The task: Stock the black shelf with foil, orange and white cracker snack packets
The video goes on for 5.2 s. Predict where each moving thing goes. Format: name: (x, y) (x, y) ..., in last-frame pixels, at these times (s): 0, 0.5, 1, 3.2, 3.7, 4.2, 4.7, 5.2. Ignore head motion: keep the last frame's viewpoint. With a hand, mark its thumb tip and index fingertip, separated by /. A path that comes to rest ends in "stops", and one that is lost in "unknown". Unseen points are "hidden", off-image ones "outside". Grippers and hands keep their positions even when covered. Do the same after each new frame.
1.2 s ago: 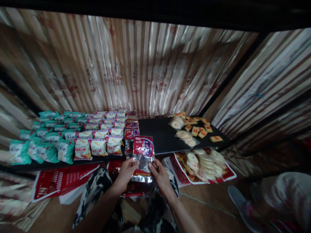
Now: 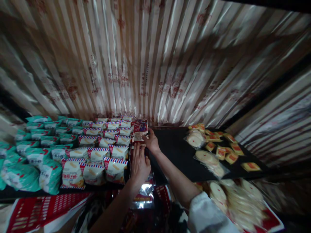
right hand: (144, 136)/(147, 129) (143, 136)/(143, 132) (141, 134)/(139, 131) unknown

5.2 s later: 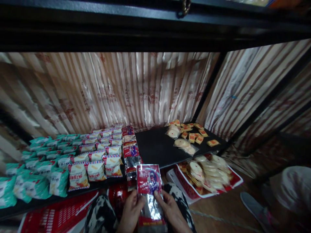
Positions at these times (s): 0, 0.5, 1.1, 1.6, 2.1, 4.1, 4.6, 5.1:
red and silver foil snack packet: (150, 195) (143, 177) (137, 144) (130, 139) stops
left hand: (146, 195)/(148, 191) (139, 168)/(142, 176) (135, 165)/(134, 155) (137, 158)/(136, 149) (134, 159)/(134, 151) unknown
right hand: (155, 191)/(149, 195) (149, 174)/(144, 174) (139, 139)/(139, 139) (133, 137)/(134, 132) (133, 138)/(133, 134) unknown

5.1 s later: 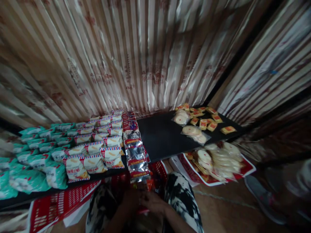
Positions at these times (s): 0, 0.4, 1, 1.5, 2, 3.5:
red and silver foil snack packet: hidden (150, 207) (139, 189) (150, 203) (148, 170) (133, 141)
left hand: (142, 199)/(142, 200) (147, 197)/(150, 204) (137, 202)/(138, 189) (145, 203)/(147, 196) (140, 178)/(136, 168) (135, 157)/(130, 146)
right hand: (140, 201)/(138, 200) (154, 213)/(154, 219) (157, 200)/(150, 197) (157, 199)/(151, 194) (152, 166)/(148, 164) (139, 140)/(141, 132)

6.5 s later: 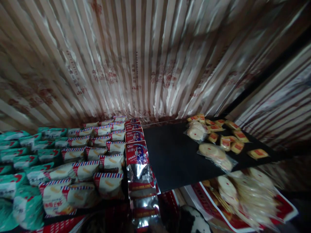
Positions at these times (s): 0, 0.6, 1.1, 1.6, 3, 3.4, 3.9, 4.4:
red and silver foil snack packet: hidden hidden outside outside (141, 131) (134, 127) (133, 124) (131, 123)

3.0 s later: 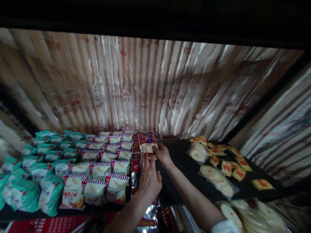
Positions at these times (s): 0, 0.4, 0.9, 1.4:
red and silver foil snack packet: (147, 143) (141, 139) (140, 137) (139, 136)
left hand: (156, 173)/(154, 155) (148, 158)/(147, 147) (144, 149)/(144, 143) (143, 148)/(143, 143)
right hand: (154, 146)/(153, 144) (147, 141)/(149, 137) (146, 139)/(145, 135) (144, 139)/(143, 138)

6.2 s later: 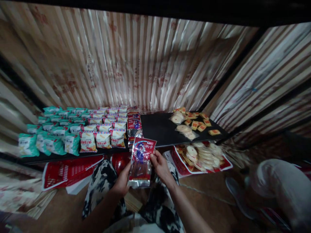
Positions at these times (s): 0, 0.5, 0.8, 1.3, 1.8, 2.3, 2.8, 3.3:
red and silver foil snack packet: (141, 162) (144, 152) (140, 141) (142, 138) (141, 115) (136, 110) (134, 109) (133, 109)
right hand: (150, 154)/(149, 156) (145, 147)/(147, 143) (146, 145)/(140, 144) (148, 140)/(146, 139) (146, 113)/(147, 112) (140, 108)/(140, 108) (140, 113)/(139, 112) (138, 114)/(138, 114)

